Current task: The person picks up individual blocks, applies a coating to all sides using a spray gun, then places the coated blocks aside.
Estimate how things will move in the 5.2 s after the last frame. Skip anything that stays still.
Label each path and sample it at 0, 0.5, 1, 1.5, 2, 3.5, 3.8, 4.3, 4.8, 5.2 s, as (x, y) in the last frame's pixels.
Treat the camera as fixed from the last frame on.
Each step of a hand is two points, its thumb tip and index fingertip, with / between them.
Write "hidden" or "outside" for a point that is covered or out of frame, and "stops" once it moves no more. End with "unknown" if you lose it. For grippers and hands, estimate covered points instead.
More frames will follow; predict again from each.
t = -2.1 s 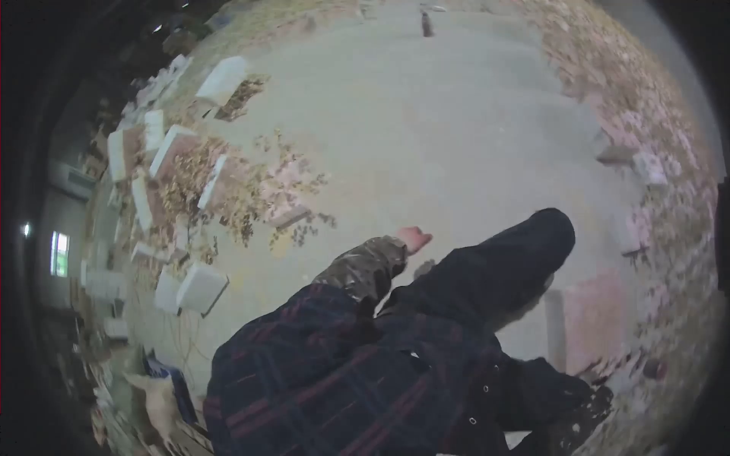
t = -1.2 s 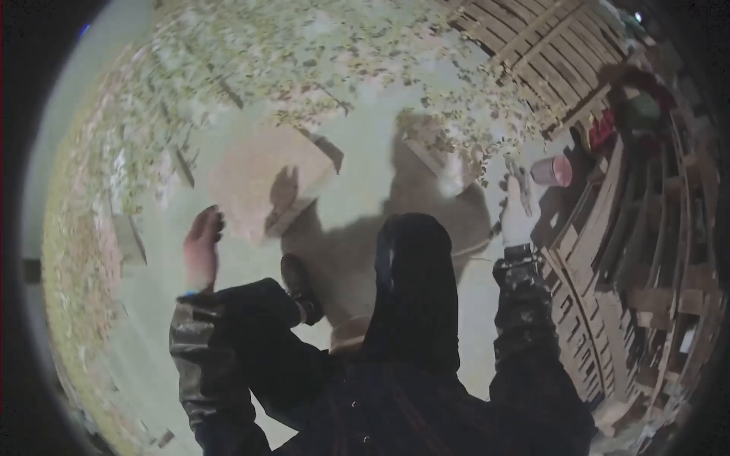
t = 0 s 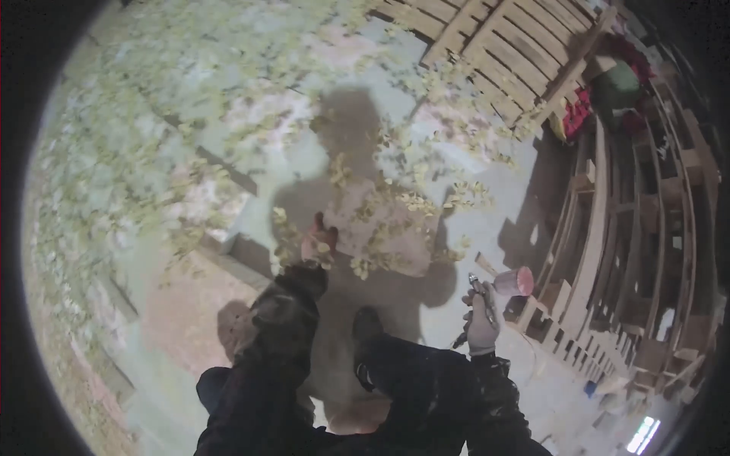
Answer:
spray gun with red-lidded cup: (494, 291) (478, 324) outside outside outside hidden hidden hidden outside outside
white foam block with leafy sprigs: (386, 226) (265, 297) (212, 344) (218, 340) (216, 344) (209, 366) (206, 382) (209, 362) (184, 431) outside
left hand: (333, 227)/(326, 218) (235, 361)/(220, 348) (210, 402)/(207, 400) (228, 387)/(227, 380) (211, 400)/(219, 405) (200, 407)/(207, 405) (195, 412)/(199, 407) (205, 400)/(204, 391) outside outside
right hand: (480, 295)/(485, 285) (455, 333)/(452, 308) outside/(236, 455) outside outside unknown

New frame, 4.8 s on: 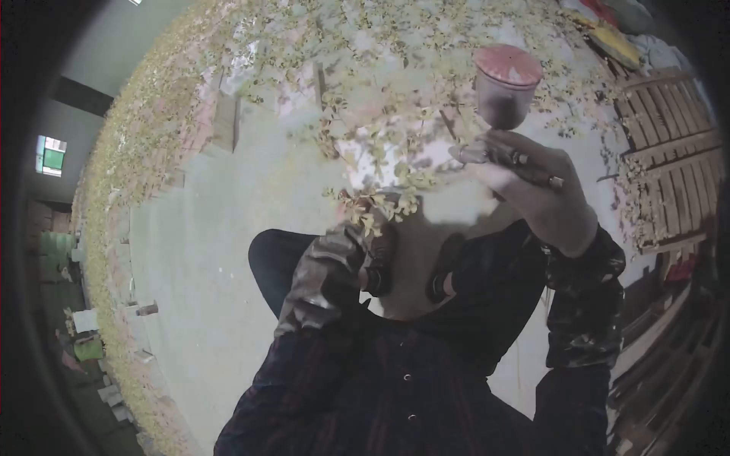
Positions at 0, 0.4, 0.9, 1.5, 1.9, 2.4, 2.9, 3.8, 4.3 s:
spray gun with red-lidded cup: (502, 135) (491, 132) (436, 123) (474, 106) (446, 116) (532, 110) (484, 76) (582, 168) (582, 188)
white foam block with leafy sprigs: (399, 154) (406, 154) (394, 159) (403, 156) (398, 160) (425, 159) (419, 158) (439, 161) (451, 186)
left hand: (307, 248)/(327, 244) (392, 167)/(369, 142) (335, 136)/(337, 129) (340, 137)/(343, 129) (334, 146)/(337, 137) (377, 127)/(369, 110) (377, 111)/(378, 106) (402, 111)/(394, 106) (384, 185)/(374, 167)
right hand: (493, 171)/(482, 132) (473, 170)/(470, 140) (420, 162)/(414, 131) (440, 146)/(439, 125) (430, 152)/(430, 120) (512, 138)/(508, 127) (461, 104)/(469, 76) (564, 192)/(558, 169) (560, 209)/(554, 189)

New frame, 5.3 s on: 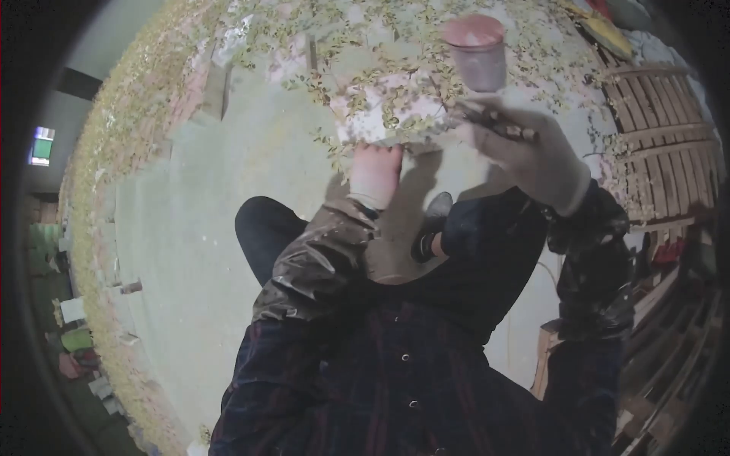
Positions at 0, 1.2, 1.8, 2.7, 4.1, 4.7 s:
spray gun with red-lidded cup: (486, 99) (392, 118) (414, 116) (449, 104) (485, 94) (550, 74)
white foam block with leafy sprigs: (390, 112) (357, 116) (357, 116) (357, 116) (165, 411) hidden
left hand: (385, 161)/(390, 155) (333, 183)/(328, 168) (319, 153)/(324, 164) (279, 151)/(291, 149) (186, 331)/(187, 331) (219, 312)/(230, 312)
right hand: (472, 137)/(463, 118) (383, 157)/(378, 134) (404, 156)/(391, 121) (453, 149)/(420, 106) (457, 101)/(452, 82) (525, 81)/(529, 64)

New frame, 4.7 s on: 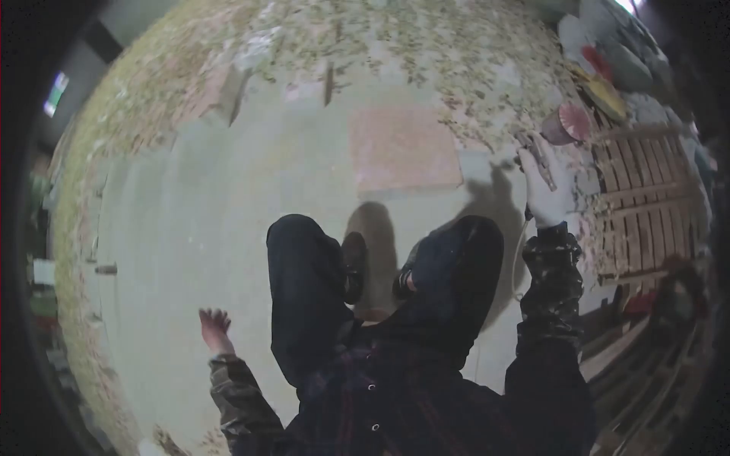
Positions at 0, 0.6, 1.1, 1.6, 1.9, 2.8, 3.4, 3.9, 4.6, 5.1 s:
spray gun with red-lidded cup: (545, 146) (573, 173) (565, 176) (562, 177) (561, 178) (559, 178) (574, 172) (546, 164) (550, 169) (562, 171)
white foam block with leafy sprigs: hidden (481, 120) (457, 132) (465, 122) (453, 129) (468, 126) (488, 116) (395, 157) (439, 153) (444, 155)
left hand: (201, 314)/(212, 316) (476, 163)/(469, 162) (439, 159)/(447, 145) (463, 157)/(455, 155) (445, 166)/(439, 166) (461, 154)/(457, 152) (460, 129)/(466, 125) (337, 138)/(345, 135) (455, 118)/(449, 120) (465, 115)/(464, 115)
right hand: (524, 151)/(530, 135) (557, 176)/(568, 168) (555, 178)/(560, 175) (553, 183)/(559, 177) (552, 185)/(557, 175) (549, 182)/(555, 178) (564, 178)/(572, 171) (535, 170)/(544, 159) (540, 175)/(546, 161) (550, 177)/(557, 165)

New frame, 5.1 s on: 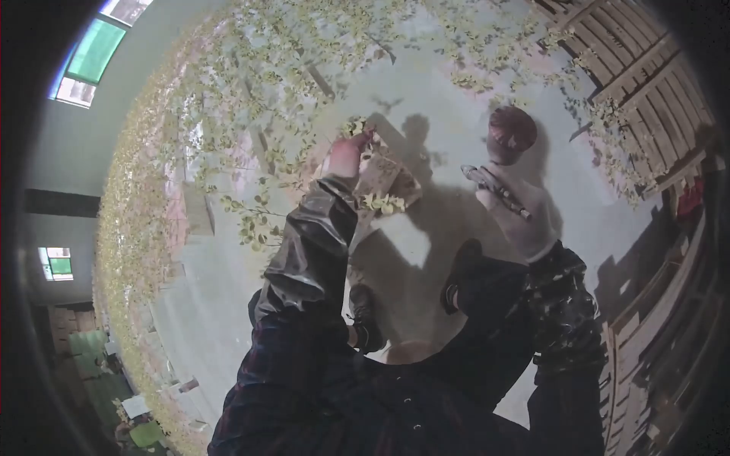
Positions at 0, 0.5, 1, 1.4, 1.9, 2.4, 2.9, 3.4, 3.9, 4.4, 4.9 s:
spray gun with red-lidded cup: (500, 171) (489, 166) (492, 165) (502, 165) (499, 164) (500, 165) (504, 153) (468, 129) (461, 119) (397, 120) (370, 117)
white foam block with leafy sprigs: (374, 192) (369, 190) (372, 188) (376, 191) (373, 191) (375, 196) (372, 203) (370, 203) (364, 203) (346, 202) (341, 202)
left hand: (363, 139)/(368, 134) (357, 135)/(371, 135) (379, 118)/(367, 126) (381, 123)/(381, 114) (370, 126)/(367, 110) (383, 132)/(376, 111) (371, 156)/(382, 118) (350, 152)/(355, 136) (349, 158)/(358, 139) (322, 151)/(323, 139) (351, 135)/(321, 113)
right hand: (484, 194)/(488, 166) (475, 187)/(480, 158) (476, 187)/(481, 159) (485, 186)/(489, 159) (483, 186)/(487, 157) (485, 188)/(488, 159) (493, 179)/(484, 153) (448, 165)/(448, 134) (452, 148)/(448, 134) (393, 155)/(386, 132) (358, 160)/(349, 130)

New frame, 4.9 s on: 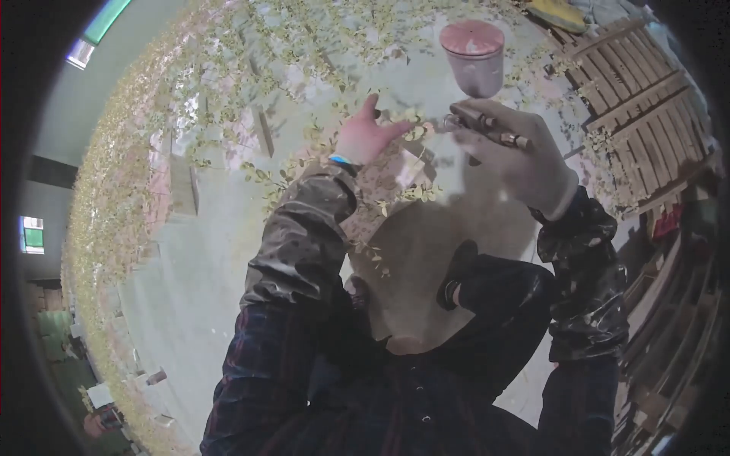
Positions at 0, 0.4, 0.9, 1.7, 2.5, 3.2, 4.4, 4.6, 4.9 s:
spray gun with red-lidded cup: (480, 107) (497, 119) (460, 141) (436, 139) (465, 156) (458, 93) (394, 76) (378, 107) (385, 117)
white foam block with leafy sprigs: (382, 185) (386, 185) (374, 191) (367, 193) (368, 192) (354, 177) (362, 168) (366, 171) (359, 177)
left hand: (409, 121)/(372, 94) (401, 130)/(397, 103) (354, 141)/(350, 139) (348, 151)/(341, 158) (357, 138)/(354, 138) (449, 160)/(435, 138) (379, 179)/(371, 158) (333, 182)/(319, 168) (353, 199)/(344, 196)
right hand: (463, 141)/(452, 112) (475, 154)/(463, 115) (447, 174)/(444, 163) (426, 178)/(410, 149) (441, 195)/(429, 156) (432, 122)/(433, 112) (373, 119)/(376, 111) (372, 141)/(360, 122) (374, 152)/(365, 135)

